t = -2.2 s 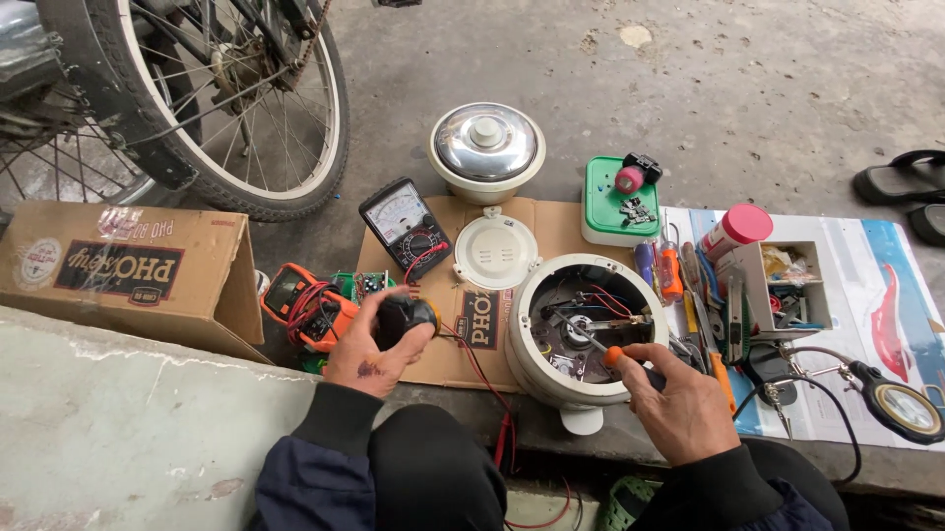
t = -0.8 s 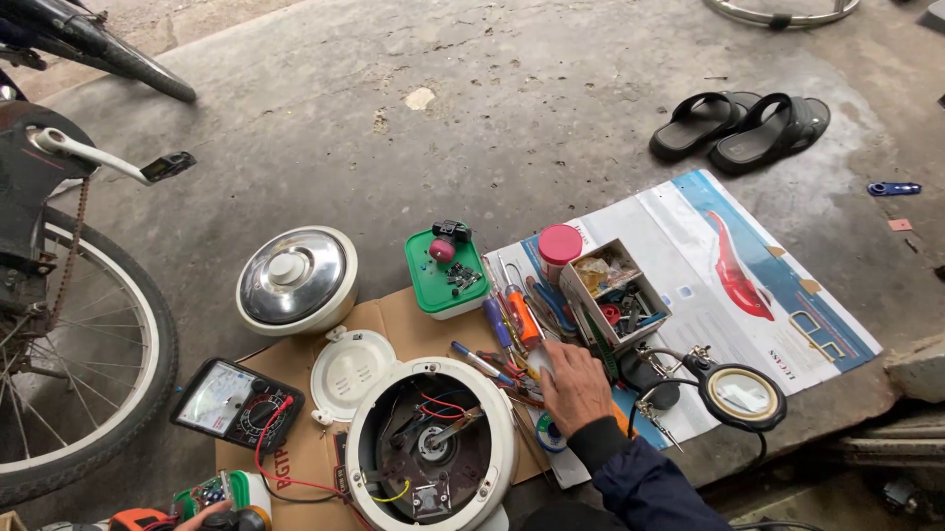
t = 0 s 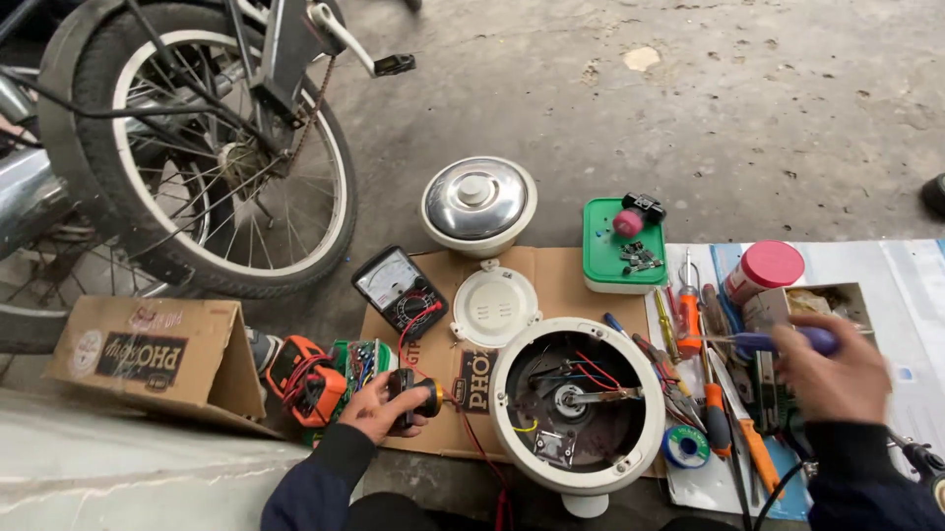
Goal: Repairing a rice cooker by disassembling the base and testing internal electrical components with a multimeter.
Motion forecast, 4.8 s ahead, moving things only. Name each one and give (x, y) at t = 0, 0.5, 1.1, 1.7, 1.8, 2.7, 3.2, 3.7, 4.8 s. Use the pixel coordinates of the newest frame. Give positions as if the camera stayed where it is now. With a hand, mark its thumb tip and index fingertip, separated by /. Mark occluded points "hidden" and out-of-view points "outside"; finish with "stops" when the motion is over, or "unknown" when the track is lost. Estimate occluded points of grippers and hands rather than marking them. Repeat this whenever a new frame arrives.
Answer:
purple handled screwdriver: (783, 341) (645, 506) (593, 465) (584, 456) (583, 455) (579, 453) (573, 430) (564, 426) (556, 426)
left hand: (422, 391)/(407, 370) (435, 409)/(419, 374) (523, 381)/(536, 368) (523, 380)/(536, 375) (525, 376)/(539, 375) (522, 372)/(533, 367) (530, 375)/(539, 368) (533, 368)/(543, 367) (538, 373)/(538, 368)
right hand: (780, 329)/(795, 319) (629, 510)/(637, 457) (579, 466)/(584, 439) (572, 457)/(577, 433) (571, 455)/(576, 431) (566, 454)/(577, 424) (562, 441)/(569, 413) (556, 435)/(562, 415) (551, 432)/(554, 409)

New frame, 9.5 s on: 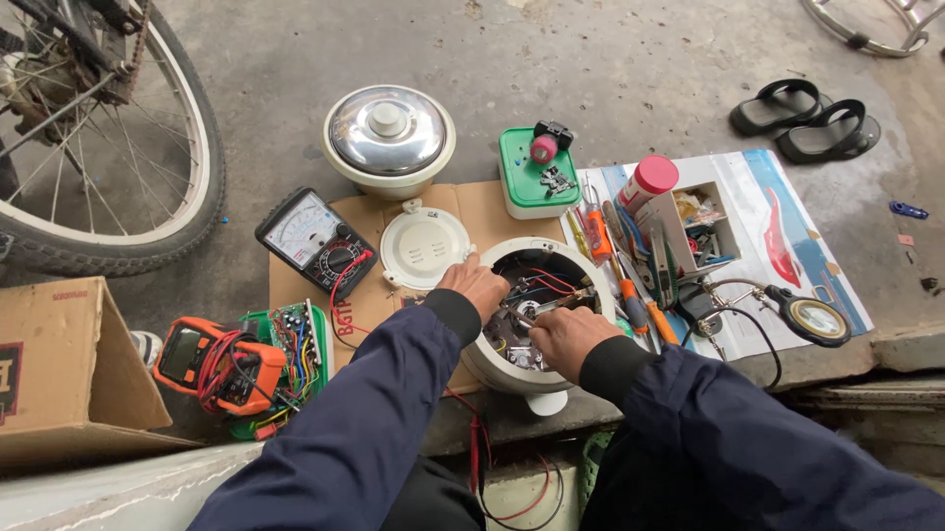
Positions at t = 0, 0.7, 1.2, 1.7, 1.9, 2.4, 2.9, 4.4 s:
purple handled screwdriver: (540, 330) (697, 329) (732, 298) (693, 302) (685, 288) (650, 256) (647, 263) (618, 336)
left hand: (494, 306)/(489, 302) (488, 300)/(503, 280) (489, 271)/(478, 229) (479, 301)/(459, 318) (458, 298)/(460, 268) (529, 305)/(535, 296) (527, 298)/(532, 300) (375, 322)/(377, 314)
right hand: (533, 329)/(537, 340) (678, 326)/(669, 346) (719, 304)/(708, 281) (682, 308)/(680, 306) (673, 292)/(672, 295) (634, 259)/(637, 251) (634, 263)/(637, 258) (658, 277)/(657, 275)

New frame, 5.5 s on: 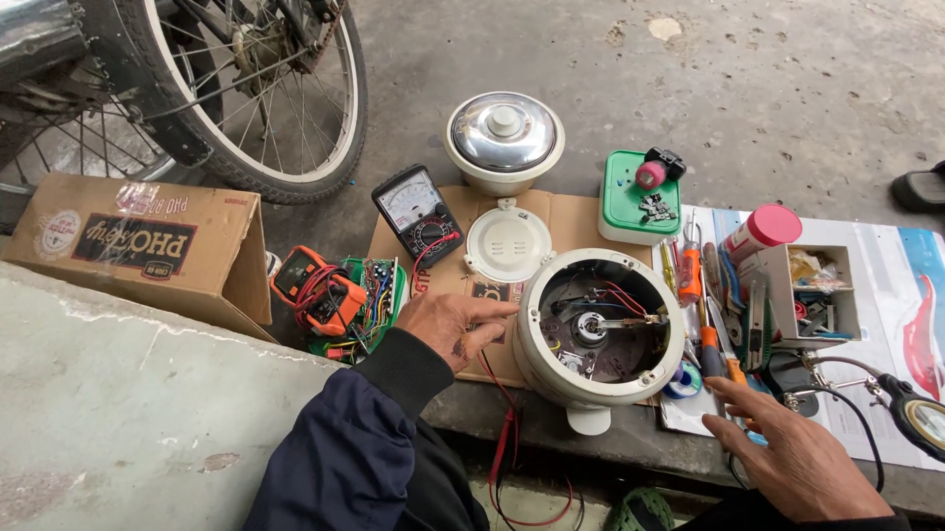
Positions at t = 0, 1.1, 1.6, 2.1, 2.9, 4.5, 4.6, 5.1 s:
black headlamp with yellow rim: (434, 336) (434, 336) (434, 336) (434, 336) (434, 336) (425, 312) (437, 275) (624, 364)
left hand: (492, 326)/(517, 310) (491, 333)/(494, 287) (494, 307)/(518, 288) (507, 311)/(522, 288) (506, 297)/(514, 258) (437, 321)/(410, 299) (437, 290)/(410, 265) (626, 413)/(592, 356)
right hand: (708, 421)/(703, 381) (705, 423)/(697, 386) (704, 422)/(697, 387) (704, 424)/(699, 383) outside unknown

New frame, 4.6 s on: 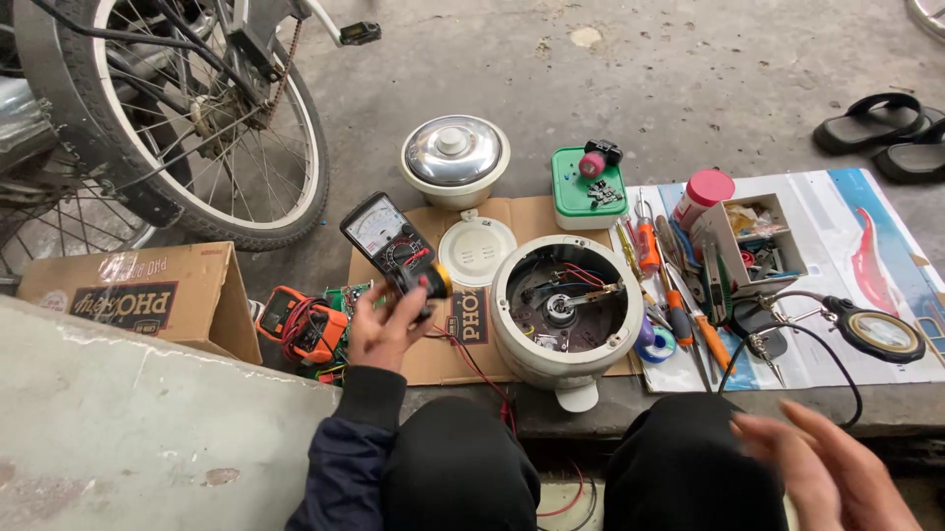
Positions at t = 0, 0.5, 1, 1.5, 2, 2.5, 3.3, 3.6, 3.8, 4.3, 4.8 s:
black headlamp with yellow rim: (419, 288) (597, 328) (619, 346) (622, 343) (631, 349) (630, 357) (617, 360) (611, 363) (613, 359) (602, 324) (589, 292)
left hand: (421, 299)/(393, 284) (600, 365)/(565, 325) (601, 376)/(602, 371) (603, 453)/(600, 454) (564, 408)/(557, 391) (511, 300)/(511, 281) (519, 306)/(527, 293) (513, 302)/(521, 293) (514, 299)/(513, 296) (516, 296)/(525, 300) (518, 295)/(524, 304)
right hand: (783, 443)/(776, 408) (625, 343)/(622, 321) (606, 356)/(621, 356) (602, 352)/(633, 334) (609, 358)/(651, 313) (610, 365)/(647, 318) (593, 372)/(636, 324) (589, 376)/(626, 326) (589, 374)/(630, 324) (578, 339)/(595, 276) (571, 309)/(576, 253)

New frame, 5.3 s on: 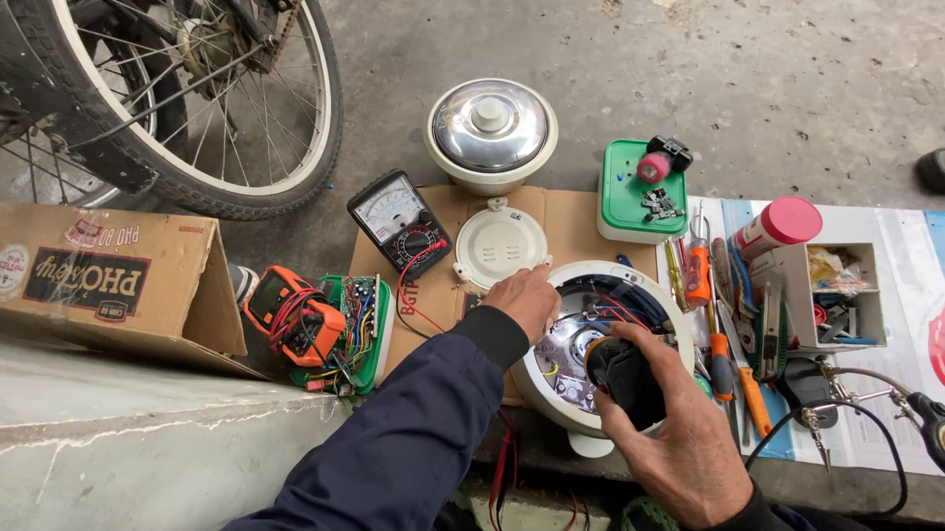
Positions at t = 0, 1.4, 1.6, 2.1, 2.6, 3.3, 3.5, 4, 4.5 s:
black headlamp with yellow rim: (623, 378) (622, 378) (624, 379) (635, 378) (637, 382) stops
left hand: (534, 319)/(546, 326) (545, 322)/(546, 326) (548, 327)/(549, 297) (537, 326)/(541, 322) (537, 314)/(550, 299) (537, 313)/(540, 319) (532, 322)/(547, 319) (538, 319)/(550, 310) (530, 316)/(550, 298)
right hand: (601, 401)/(617, 326) (600, 403)/(615, 328) (602, 402)/(618, 327) (611, 402)/(630, 326) (613, 406)/(633, 329) stops

